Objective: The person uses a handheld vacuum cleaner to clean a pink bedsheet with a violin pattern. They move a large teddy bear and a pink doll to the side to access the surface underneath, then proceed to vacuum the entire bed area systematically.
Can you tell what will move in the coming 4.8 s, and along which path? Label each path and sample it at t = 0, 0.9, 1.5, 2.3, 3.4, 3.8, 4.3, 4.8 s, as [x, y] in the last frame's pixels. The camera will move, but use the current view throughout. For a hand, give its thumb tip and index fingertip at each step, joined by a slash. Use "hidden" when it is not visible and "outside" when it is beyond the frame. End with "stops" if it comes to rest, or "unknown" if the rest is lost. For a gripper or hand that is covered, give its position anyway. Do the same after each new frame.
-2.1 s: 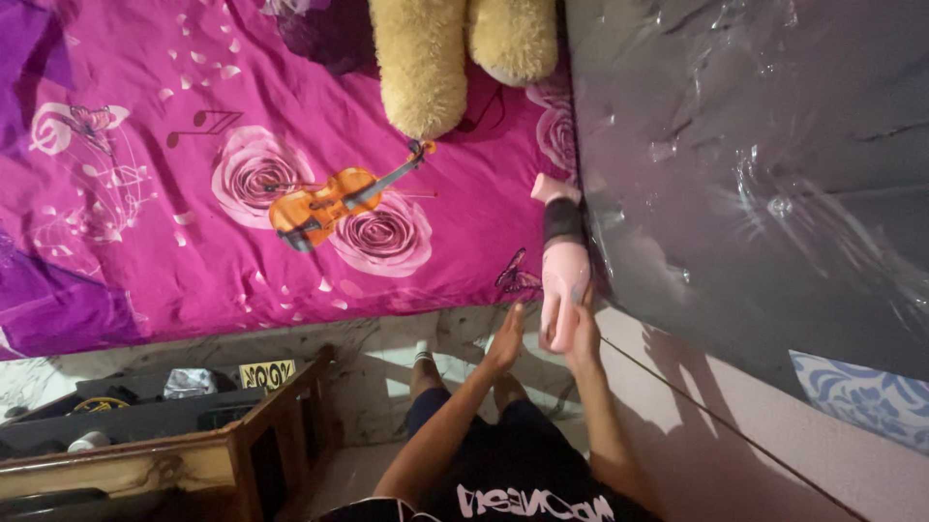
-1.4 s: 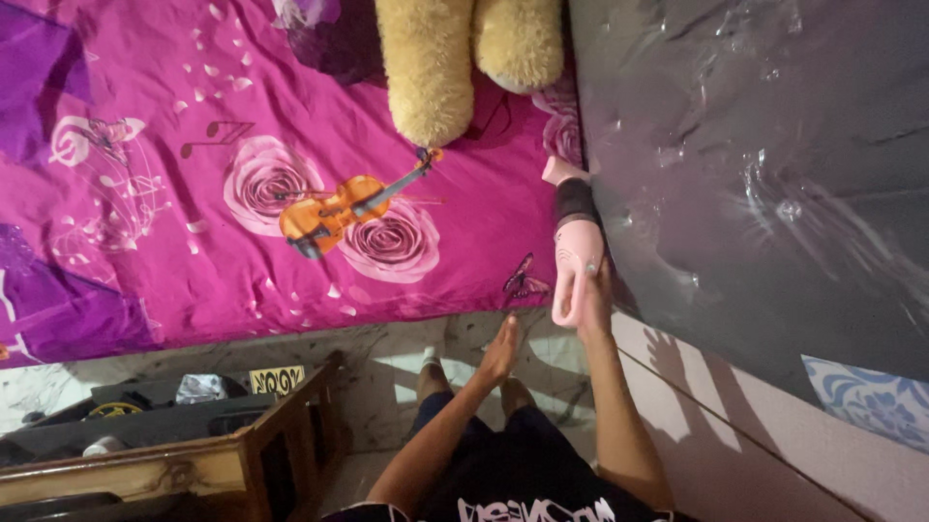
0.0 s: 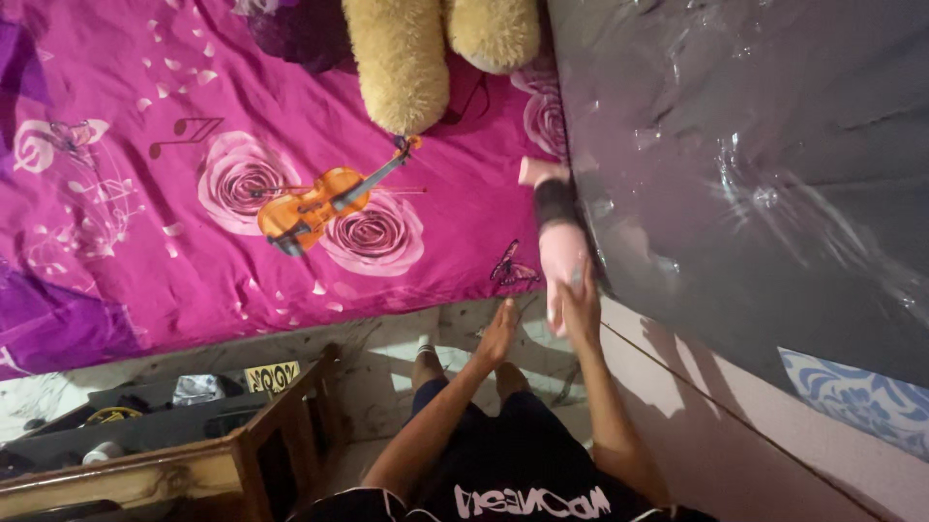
pink handheld vacuum cleaner: [560, 244] [566, 252] [570, 320] [563, 315] [526, 222] [516, 140] [502, 187] [502, 197]
left hand: [508, 302]/[508, 297] [509, 308]/[508, 303] [507, 322]/[507, 317] [498, 317]/[497, 313] [501, 279]/[511, 270] [466, 234]/[473, 236] [472, 200]/[480, 205] [487, 225]/[495, 231]
right hand: [561, 283]/[592, 257] [562, 286]/[591, 268] [571, 357]/[600, 338] [560, 351]/[591, 329] [523, 261]/[552, 237] [511, 173]/[543, 145] [496, 225]/[531, 202] [508, 233]/[532, 206]

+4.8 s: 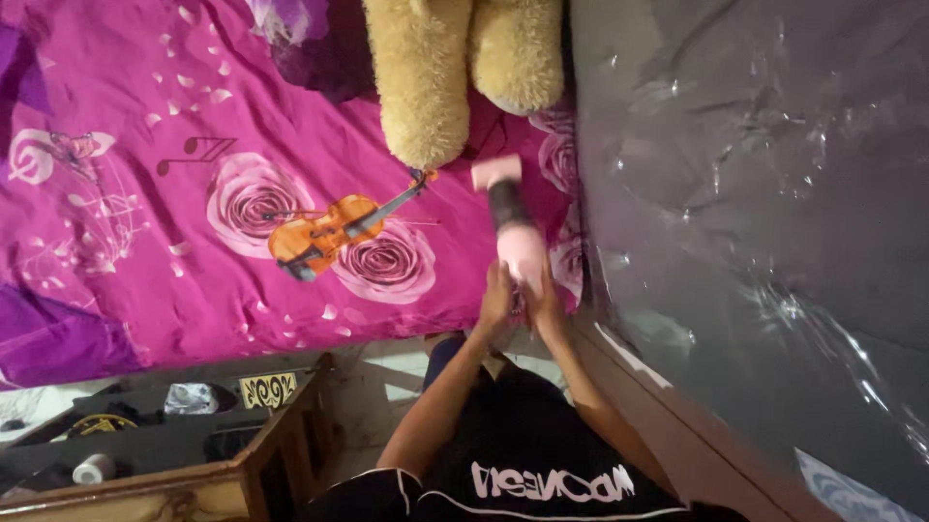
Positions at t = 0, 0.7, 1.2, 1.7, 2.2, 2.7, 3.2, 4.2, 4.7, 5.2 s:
pink handheld vacuum cleaner: [518, 241] [502, 214] [511, 206] [513, 223] [506, 207] [521, 266] [507, 212] [412, 277] [386, 227] [395, 311]
left hand: [501, 265]/[506, 267] [475, 251]/[477, 242] [488, 271]/[494, 263] [470, 260]/[477, 258] [472, 254]/[487, 253] [472, 269]/[486, 269] [469, 286]/[481, 280] [378, 285]/[398, 283] [354, 304]/[377, 299] [362, 299]/[384, 293]
right hand: [522, 277]/[547, 251] [501, 256]/[528, 232] [509, 240]/[536, 216] [511, 254]/[541, 226] [504, 238]/[530, 221] [525, 306]/[543, 275] [508, 254]/[522, 225] [412, 318]/[428, 286] [388, 271]/[404, 234] [400, 362]/[410, 326]

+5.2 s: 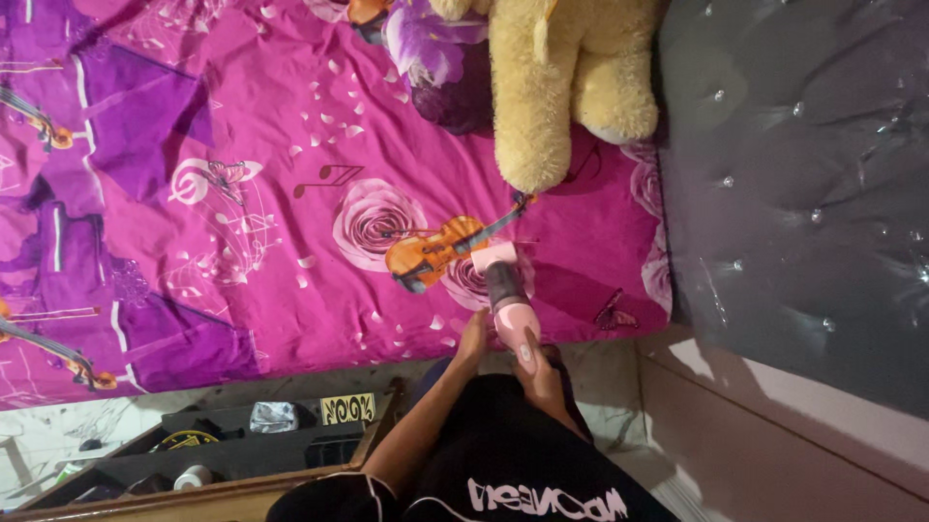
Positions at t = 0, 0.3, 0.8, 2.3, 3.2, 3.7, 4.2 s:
pink handheld vacuum cleaner: [514, 315] [493, 261] [511, 312] [572, 249] [628, 270] [635, 243] [662, 300]
left hand: [484, 304]/[496, 301] [477, 293]/[486, 288] [486, 305]/[493, 300] [534, 292]/[544, 301] [575, 285]/[565, 278] [581, 290]/[574, 280] [593, 283]/[588, 273]
right hand: [520, 362]/[528, 329] [494, 303]/[509, 271] [514, 354]/[523, 320] [580, 287]/[593, 258] [632, 301]/[645, 269] [630, 282]/[646, 251] [655, 309]/[672, 278]

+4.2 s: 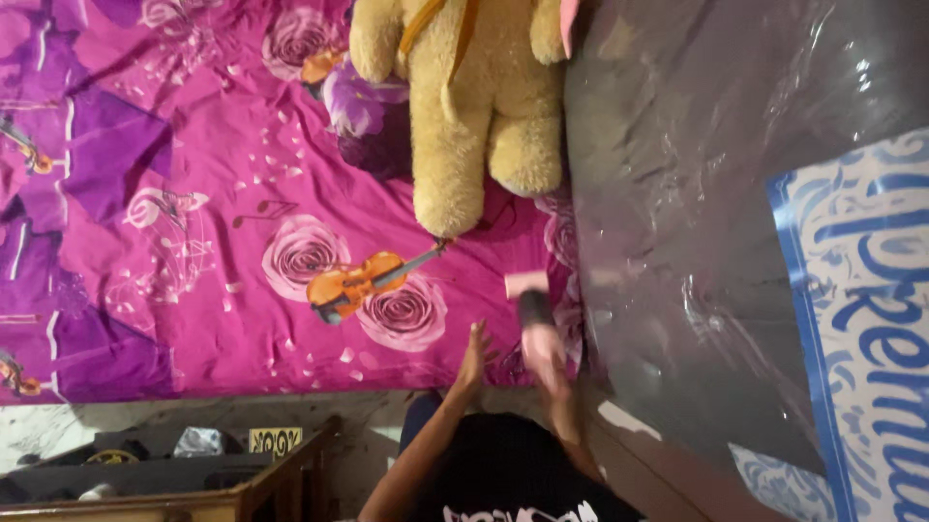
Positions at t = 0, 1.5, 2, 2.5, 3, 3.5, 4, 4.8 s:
pink handheld vacuum cleaner: [540, 338] [549, 262] [551, 261] [551, 256] [541, 240] [537, 242] [536, 210] [549, 178]
large yellow teddy bear: [482, 75] [482, 75] [482, 75] [454, 33] [319, 62] [245, 81] [248, 89] [248, 89]
left hand: [473, 316]/[483, 308] [497, 298]/[507, 303] [526, 171]/[527, 190] [383, 102]/[407, 103] [153, 165]/[152, 161] [269, 199]/[273, 203] [466, 241]/[478, 243] [521, 197]/[520, 196]
right hand: [532, 347]/[552, 317] [540, 288]/[561, 268] [540, 292]/[562, 285] [538, 285]/[559, 280] [532, 267]/[561, 248] [520, 273]/[548, 256] [528, 237]/[548, 224] [545, 203]/[564, 188]

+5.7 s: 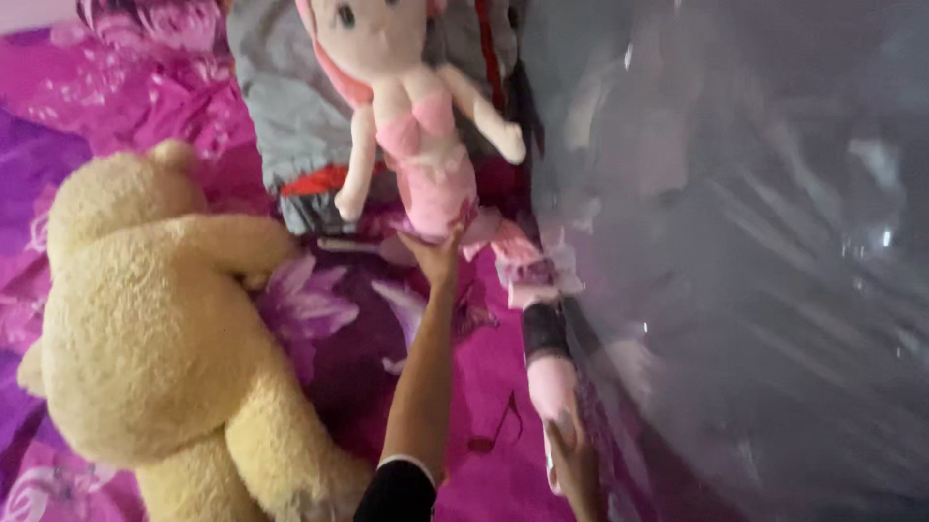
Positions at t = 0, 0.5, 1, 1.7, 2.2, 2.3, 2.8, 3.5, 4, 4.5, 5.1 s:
pink handheld vacuum cleaner: [550, 377] [548, 372] [547, 372] [516, 303] [556, 367] [557, 374] [530, 290] [531, 278] [561, 410] [584, 460] [584, 443]
pink mermaid doll: [430, 162] [434, 159] [365, 155] [272, 215] stops
left hand: [459, 224]/[399, 226] [462, 209]/[415, 214] [361, 206]/[355, 204] [444, 363]/[424, 335] [525, 454]/[513, 401] [525, 456]/[513, 400] [524, 457]/[513, 400] [514, 415]/[482, 378] [509, 411]/[484, 379] [532, 414]/[510, 383] [602, 486]/[573, 423]
right hand: [547, 416]/[564, 402] [539, 410]/[560, 394] [542, 418]/[566, 388] [513, 346]/[536, 320] [556, 403]/[580, 374] [558, 414]/[581, 385] [530, 326]/[555, 298] [530, 316]/[554, 291] [564, 454]/[589, 425] [591, 511]/[619, 480] [590, 493]/[611, 456]

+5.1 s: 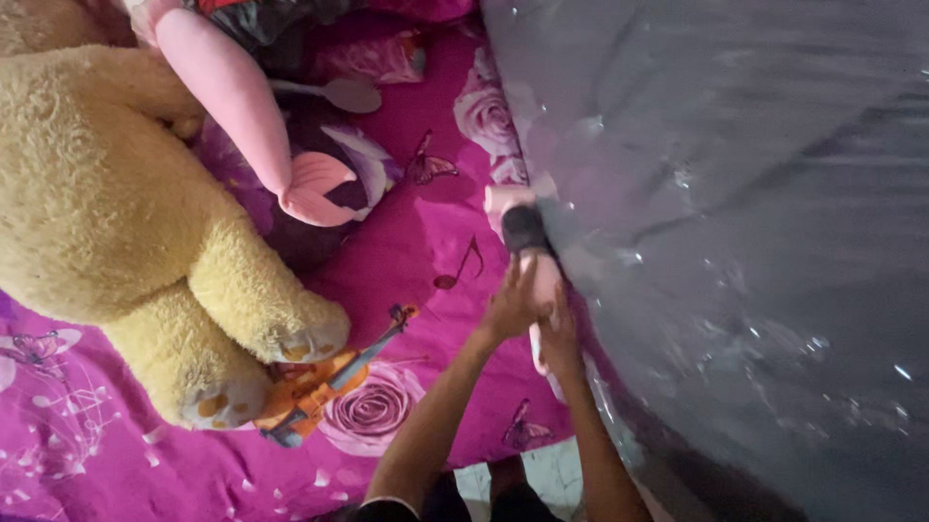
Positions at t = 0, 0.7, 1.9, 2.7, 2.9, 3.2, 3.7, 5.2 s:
pink handheld vacuum cleaner: [539, 273] [581, 407] [569, 498] [582, 428] [600, 480] [597, 474] [570, 389] [555, 356]
left hand: [553, 306]/[528, 258] [601, 450]/[593, 399] outside/[559, 471] [597, 474]/[594, 444] outside/[595, 470] [611, 512]/[596, 466] [581, 415]/[566, 378] [479, 336]/[469, 312]
right hand: [543, 311]/[561, 280] [585, 451]/[605, 416] outside/[592, 518] [592, 470]/[610, 439] outside/[628, 492] [606, 515]/[622, 482] [579, 428]/[592, 394] [556, 385]/[579, 359]

